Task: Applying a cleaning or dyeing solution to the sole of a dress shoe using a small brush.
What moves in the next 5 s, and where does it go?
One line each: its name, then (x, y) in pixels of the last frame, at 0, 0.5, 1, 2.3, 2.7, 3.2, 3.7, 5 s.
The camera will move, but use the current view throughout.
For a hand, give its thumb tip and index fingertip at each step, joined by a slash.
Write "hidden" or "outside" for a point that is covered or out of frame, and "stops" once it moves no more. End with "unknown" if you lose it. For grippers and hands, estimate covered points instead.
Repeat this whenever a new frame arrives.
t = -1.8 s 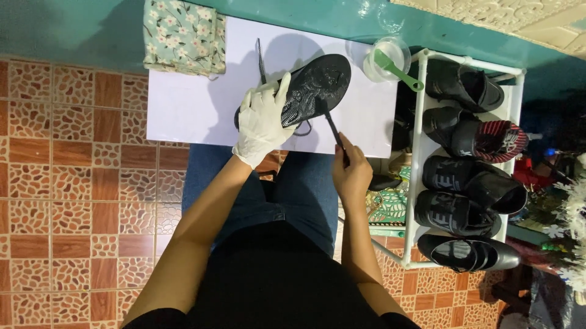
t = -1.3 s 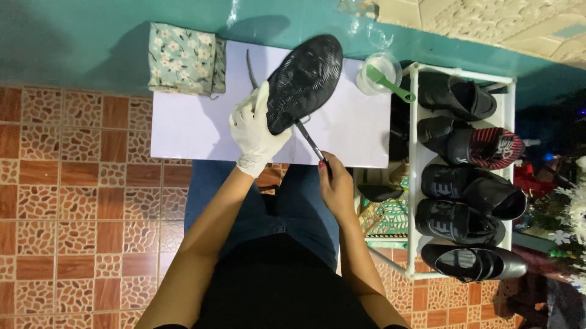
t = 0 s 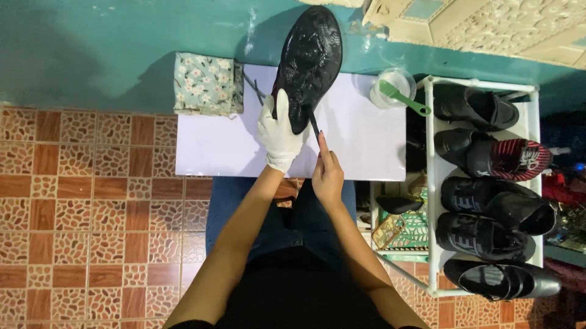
small black brush: (315, 126) (318, 118) (318, 112) (321, 119) (324, 90) (324, 86) (327, 96) (329, 75)
left hand: (307, 118)/(281, 88) (311, 117)/(281, 88) (310, 118)/(278, 90) (308, 123)/(279, 89) (282, 86)/(270, 86) (293, 110)/(279, 91) (282, 94)/(273, 94) (296, 108)/(281, 90)
right hand: (324, 159)/(321, 136) (327, 152)/(325, 130) (331, 144)/(325, 122) (332, 152)/(326, 132) (334, 122)/(328, 99) (336, 120)/(328, 95) (338, 129)/(333, 105) (341, 114)/(335, 89)

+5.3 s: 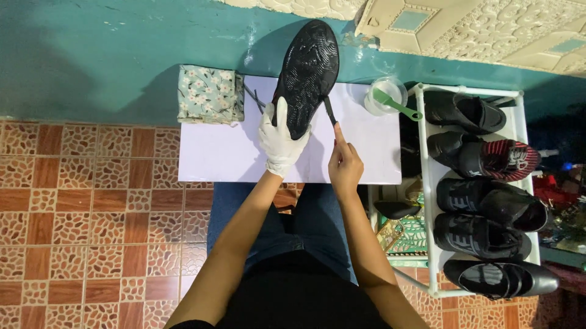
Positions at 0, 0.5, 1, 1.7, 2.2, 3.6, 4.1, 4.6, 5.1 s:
small black brush: (331, 113) (332, 102) (328, 93) (328, 90) (333, 79) (342, 70) (339, 64) (338, 87) (334, 81)
left hand: (308, 127)/(282, 98) (308, 127)/(282, 99) (301, 125)/(279, 104) (295, 122)/(279, 103) (307, 127)/(281, 99) (292, 119)/(281, 104) (278, 116)/(284, 101) (287, 118)/(282, 104) (277, 116)/(285, 102)
right hand: (339, 145)/(337, 127) (340, 134)/(337, 114) (337, 126)/(335, 103) (336, 123)/(332, 100) (343, 110)/(340, 89) (348, 106)/(346, 83) (345, 97)/(344, 72) (345, 121)/(343, 97) (340, 116)/(339, 91)

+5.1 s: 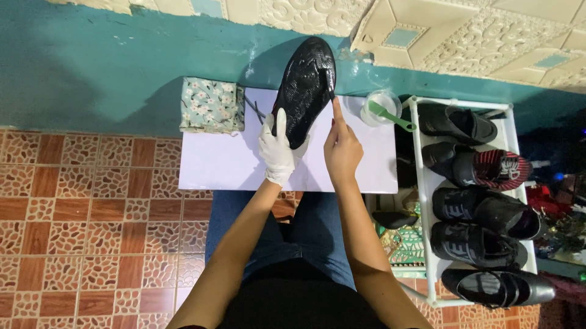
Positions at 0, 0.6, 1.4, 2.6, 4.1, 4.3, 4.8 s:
small black brush: (331, 91) (339, 83) (321, 100) (309, 94) (331, 50) (329, 51) (339, 47)
left hand: (276, 125)/(284, 112) (302, 135)/(280, 116) (275, 124)/(283, 111) (308, 136)/(281, 109) (294, 127)/(278, 112) (277, 126)/(282, 114) (307, 134)/(284, 110)
right hand: (337, 125)/(336, 101) (343, 118)/(344, 95) (329, 131)/(326, 109) (319, 125)/(311, 101) (345, 77)/(334, 55) (347, 73)/(333, 57) (361, 64)/(345, 51)

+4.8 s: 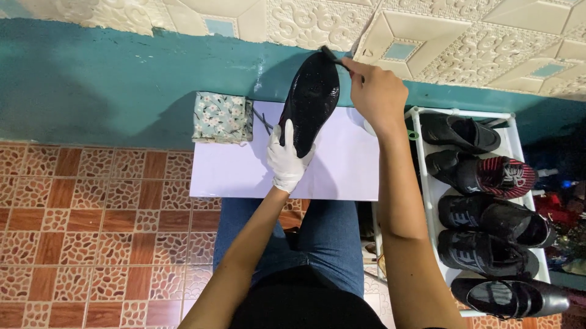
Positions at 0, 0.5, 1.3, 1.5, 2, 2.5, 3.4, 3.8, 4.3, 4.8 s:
small black brush: (339, 61) (344, 100) (347, 100) (341, 79) (349, 106) (349, 89) (345, 109) (348, 83) (336, 107) (339, 101)
right hand: (360, 76)/(345, 64) (358, 127)/(353, 107) (361, 128)/(354, 108) (355, 103)/(348, 83) (361, 131)/(356, 112) (360, 111)/(355, 92) (357, 131)/(352, 114) (359, 105)/(356, 89) (351, 133)/(344, 113) (350, 126)/(344, 107)

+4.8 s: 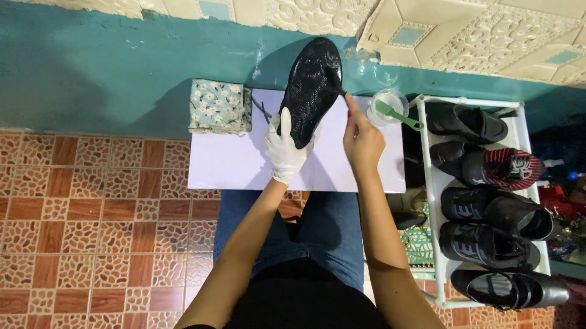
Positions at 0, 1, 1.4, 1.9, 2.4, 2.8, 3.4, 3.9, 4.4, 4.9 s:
small black brush: (342, 90) (332, 114) (317, 139) (321, 142) (321, 143) (316, 136) (310, 134) (316, 139) (314, 140) (313, 155)
left hand: (311, 138)/(285, 109) (314, 135)/(286, 111) (311, 139)/(286, 111) (307, 151)/(283, 112) (309, 149)/(282, 114) (310, 151)/(280, 117) (279, 136)/(279, 120) (300, 143)/(277, 124) (303, 147)/(276, 125) (309, 150)/(280, 121)
right hand: (353, 117)/(347, 97) (344, 137)/(338, 119) (332, 163)/(324, 147) (332, 170)/(327, 153) (331, 171)/(327, 152) (325, 167)/(320, 146) (318, 164)/(313, 142) (326, 168)/(321, 148) (326, 168)/(319, 147) (326, 180)/(318, 162)

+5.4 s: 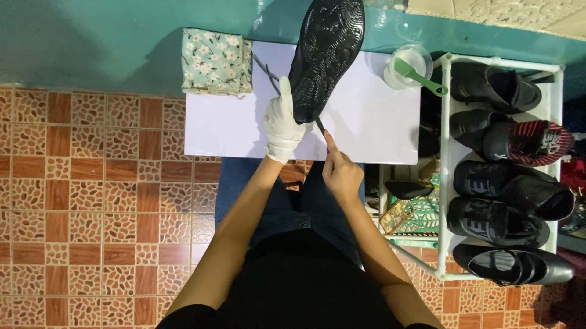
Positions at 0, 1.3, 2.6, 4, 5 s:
small black brush: (320, 125) (318, 123) (318, 136) (404, 90) hidden
left hand: (313, 122)/(283, 82) (309, 119)/(281, 82) (311, 113)/(281, 77) (316, 117)/(294, 89) (307, 120)/(289, 82)
right hand: (334, 154)/(327, 134) (331, 151)/(324, 130) (330, 145)/(329, 135) (406, 110)/(405, 106) (447, 84)/(453, 61)

